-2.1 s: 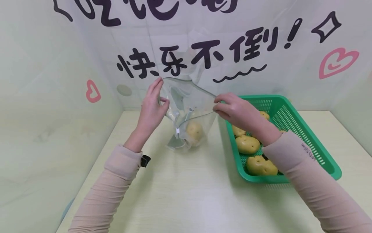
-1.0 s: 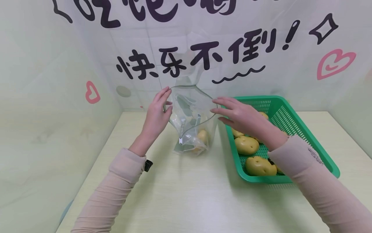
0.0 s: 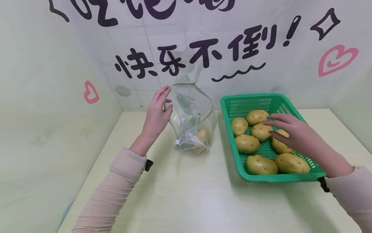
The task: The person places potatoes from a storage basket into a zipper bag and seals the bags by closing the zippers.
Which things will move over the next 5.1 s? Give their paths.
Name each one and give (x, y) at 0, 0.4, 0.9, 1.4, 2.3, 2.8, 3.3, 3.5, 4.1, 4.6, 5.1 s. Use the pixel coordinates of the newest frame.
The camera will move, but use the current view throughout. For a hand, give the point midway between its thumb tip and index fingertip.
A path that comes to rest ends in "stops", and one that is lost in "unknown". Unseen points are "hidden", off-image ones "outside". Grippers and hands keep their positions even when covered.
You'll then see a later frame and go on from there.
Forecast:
long yellow potato: (292, 164) (292, 164) (292, 164) (292, 164) (288, 163) (288, 163) (289, 161) (289, 158) (287, 145) (282, 134) (278, 123)
right hand: (261, 129) (273, 140) (275, 152) (277, 158) (278, 164) (278, 164) (280, 161) (280, 159) (281, 147) (278, 135) (275, 125)

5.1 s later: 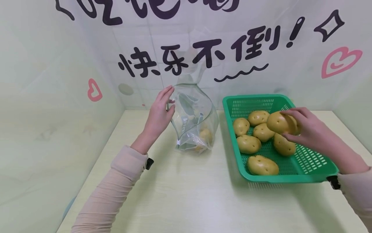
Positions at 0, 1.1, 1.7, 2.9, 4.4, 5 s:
long yellow potato: (282, 123) (274, 106) (262, 101) (233, 100) (201, 104) (198, 107)
right hand: (277, 126) (269, 108) (258, 104) (228, 105) (195, 108) (191, 110)

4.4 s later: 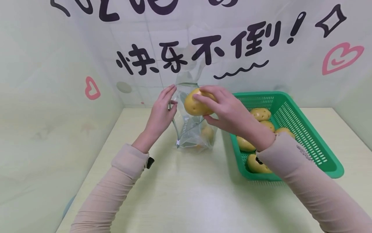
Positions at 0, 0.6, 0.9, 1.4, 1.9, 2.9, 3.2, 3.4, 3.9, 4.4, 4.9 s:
long yellow potato: (201, 102) (197, 105) (198, 106) (200, 121) stops
right hand: (194, 106) (190, 108) (191, 110) (193, 108) (214, 107) (250, 116) (256, 120) (259, 123) (269, 131) (273, 136) (275, 138)

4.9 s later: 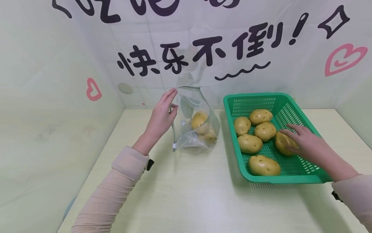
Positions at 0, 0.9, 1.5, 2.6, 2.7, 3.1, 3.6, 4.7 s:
plump yellow potato: (286, 142) (286, 143) (286, 143) (286, 146) (286, 146) (286, 145) (287, 140) (285, 123)
right hand: (277, 140) (275, 146) (276, 149) (276, 151) (275, 151) (276, 151) (276, 146) (273, 129)

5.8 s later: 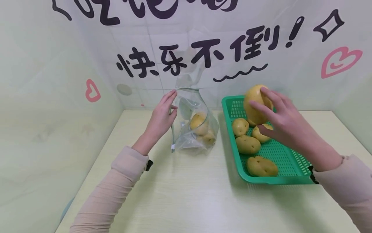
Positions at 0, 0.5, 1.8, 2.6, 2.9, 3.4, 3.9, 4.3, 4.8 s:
plump yellow potato: (259, 104) (239, 100) (203, 102) (195, 105) (195, 108) (197, 139) stops
right hand: (250, 116) (231, 110) (195, 113) (187, 114) (188, 117) (191, 117) (198, 121) (195, 126) (196, 128)

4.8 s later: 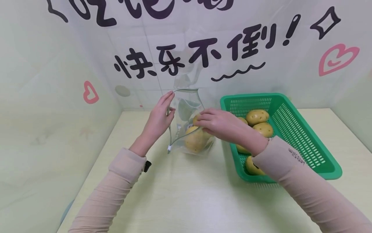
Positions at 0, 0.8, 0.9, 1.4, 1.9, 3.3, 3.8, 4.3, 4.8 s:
clear plastic zipper bag: (189, 121) (191, 119) (191, 119) (188, 114) (191, 113) (189, 116) stops
plump yellow potato: (195, 138) (200, 139) (199, 139) (186, 137) (187, 138) (187, 142) stops
left hand: (168, 102) (166, 97) (165, 96) (158, 90) (159, 89) (160, 92) stops
right hand: (194, 127) (207, 118) (208, 117) (211, 109) (213, 107) (246, 139) (250, 149) (248, 158) (249, 164)

